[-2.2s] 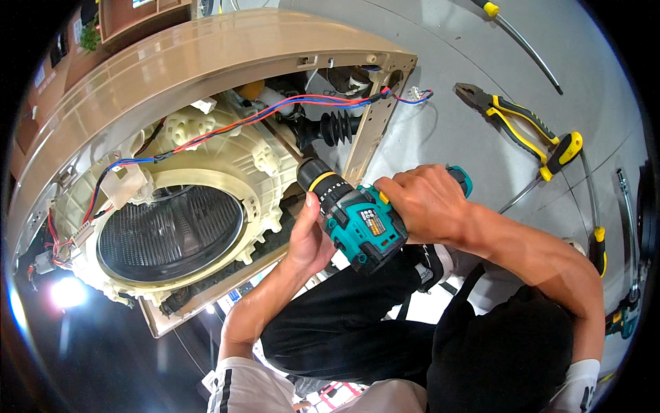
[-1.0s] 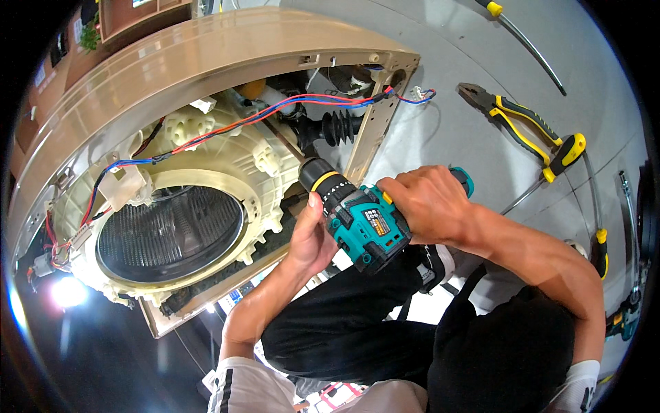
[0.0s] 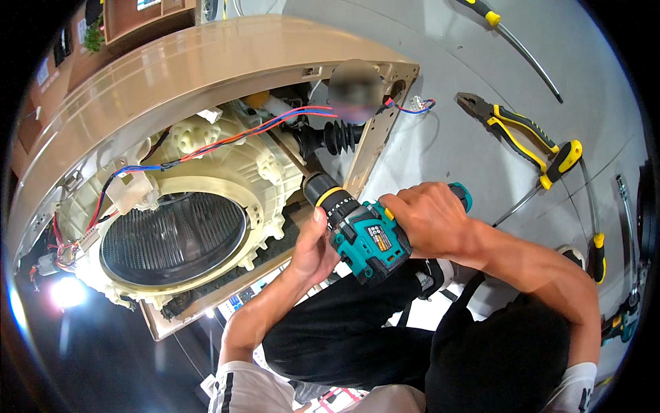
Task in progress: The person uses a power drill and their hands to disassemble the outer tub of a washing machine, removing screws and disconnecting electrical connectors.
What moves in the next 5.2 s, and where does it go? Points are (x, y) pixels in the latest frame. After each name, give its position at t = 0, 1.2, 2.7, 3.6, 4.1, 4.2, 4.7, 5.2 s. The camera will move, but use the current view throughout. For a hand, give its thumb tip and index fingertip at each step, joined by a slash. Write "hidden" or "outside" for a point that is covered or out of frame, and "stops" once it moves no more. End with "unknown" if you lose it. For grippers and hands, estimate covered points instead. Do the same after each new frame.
small silver bolt: hidden hidden hidden (327, 189) (437, 198) hidden hidden hidden
left hand: (314, 207)/(351, 203) (316, 218)/(352, 214) (342, 240)/(376, 235) (313, 174)/(329, 175) (438, 201)/(433, 198) (438, 198)/(433, 193) (426, 205)/(425, 190) (278, 162)/(320, 150)
right hand: (402, 236)/(393, 207) (400, 242)/(394, 218) (421, 259)/(408, 228) (529, 312)/(522, 286) (542, 303)/(544, 273) (536, 300)/(537, 269) (495, 285)/(492, 247) (415, 271)/(404, 221)

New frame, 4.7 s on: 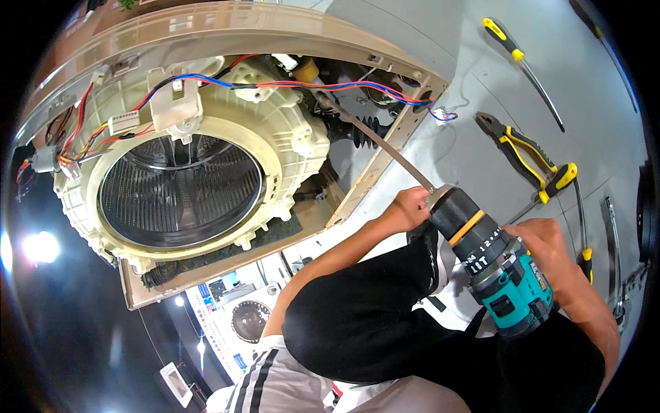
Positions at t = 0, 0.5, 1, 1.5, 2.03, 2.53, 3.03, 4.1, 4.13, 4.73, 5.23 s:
left hand: (435, 208)/(435, 195) (330, 129)/(366, 130) (314, 115)/(340, 117) (305, 128)/(356, 126) (299, 188)/(367, 167) (322, 186)/(372, 166) (314, 184)/(371, 166) (329, 190)/(377, 168) (330, 191)/(377, 169) (366, 206)/(399, 182) (311, 112)/(340, 103)
right hand: (504, 269)/(505, 232) (441, 247)/(438, 198) (420, 224)/(418, 181) (420, 217)/(414, 173) (415, 237)/(404, 180) (412, 236)/(407, 180) unknown

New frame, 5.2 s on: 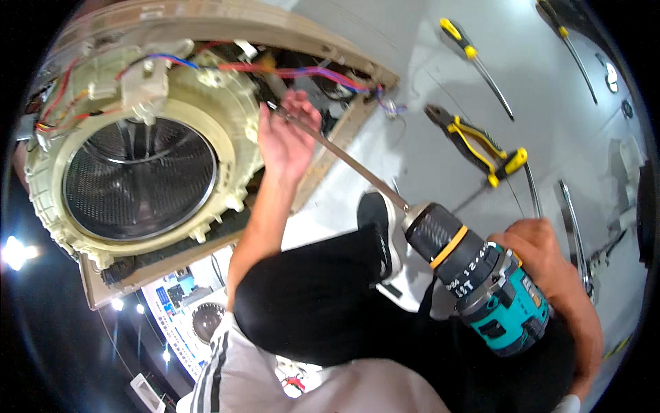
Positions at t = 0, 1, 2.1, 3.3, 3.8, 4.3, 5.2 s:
small silver bolt: (271, 105) (397, 190) (381, 196) hidden hidden hidden hidden
left hand: (263, 103)/(291, 94) (395, 189)/(394, 179) (237, 89)/(237, 83) (239, 97)/(241, 91) (240, 100)/(249, 89) (246, 99)/(257, 83) (264, 100)/(264, 92)
right hand: (498, 272)/(494, 243) (496, 279)/(497, 243) (476, 249)/(477, 218) (379, 234)/(382, 189) (329, 223)/(323, 152) (332, 214)/(329, 166) (325, 202)/(323, 152)

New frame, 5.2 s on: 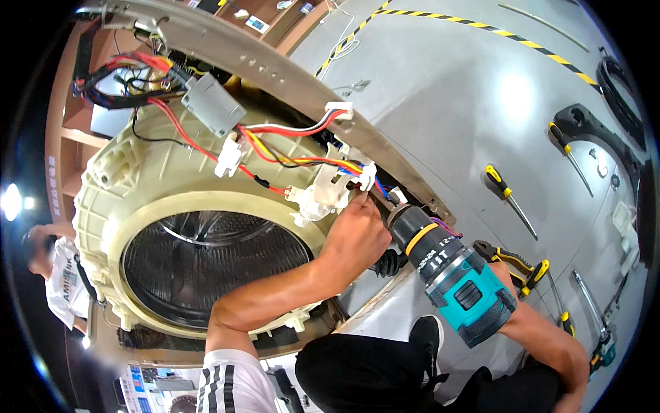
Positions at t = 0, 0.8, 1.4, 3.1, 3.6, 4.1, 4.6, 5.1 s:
left hand: (375, 231)/(373, 224) (381, 225)/(387, 218) (380, 221)/(393, 210) unknown
right hand: (445, 317)/(449, 279) (437, 323)/(448, 280) (440, 320)/(448, 286) (449, 326)/(459, 295) (448, 325)/(459, 296) (452, 328)/(461, 297) (452, 327)/(461, 298) (452, 339)/(462, 301)

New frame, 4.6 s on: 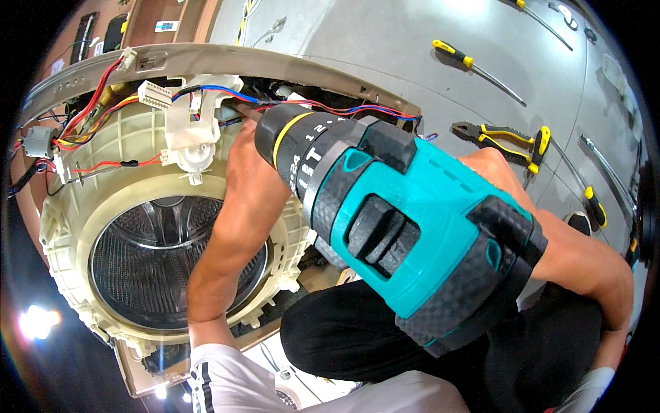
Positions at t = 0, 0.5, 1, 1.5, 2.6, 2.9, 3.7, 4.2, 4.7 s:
left hand: (304, 140)/(309, 117) (300, 143)/(304, 126) (283, 149)/(284, 144) (279, 156)/(279, 148) (315, 164)/(299, 144) (275, 213)/(261, 204) (113, 134)/(110, 130) (127, 139)/(116, 132) (129, 141)/(108, 125)
right hand: (427, 250)/(425, 201) (434, 267)/(428, 205) (512, 277)/(506, 218) (571, 254)/(560, 217) (598, 228)/(594, 218) (582, 241)/(578, 224) (621, 215)/(620, 197) unknown

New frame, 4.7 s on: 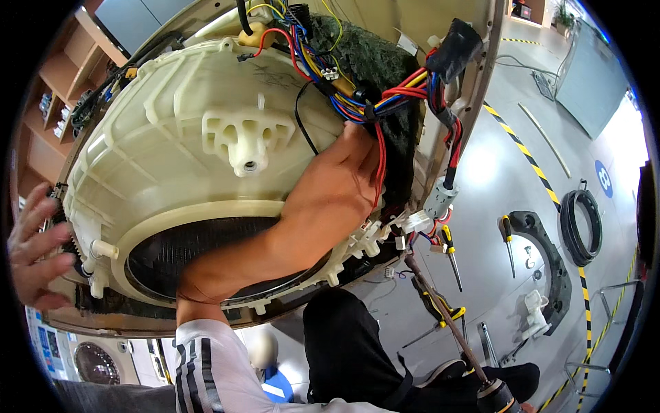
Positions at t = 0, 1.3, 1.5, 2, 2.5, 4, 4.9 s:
left hand: (366, 183)/(370, 154) (367, 188)/(385, 149) (347, 190)/(361, 156) (356, 181)/(368, 161) (353, 196)/(367, 157) (367, 187)/(366, 161) (364, 187)/(373, 153)
right hand: (490, 383)/(491, 375) (442, 316)/(439, 311) (416, 321)/(416, 311) (418, 322)/(419, 300) (436, 322)/(428, 312) (463, 327)/(458, 325) (454, 339)/(459, 308)

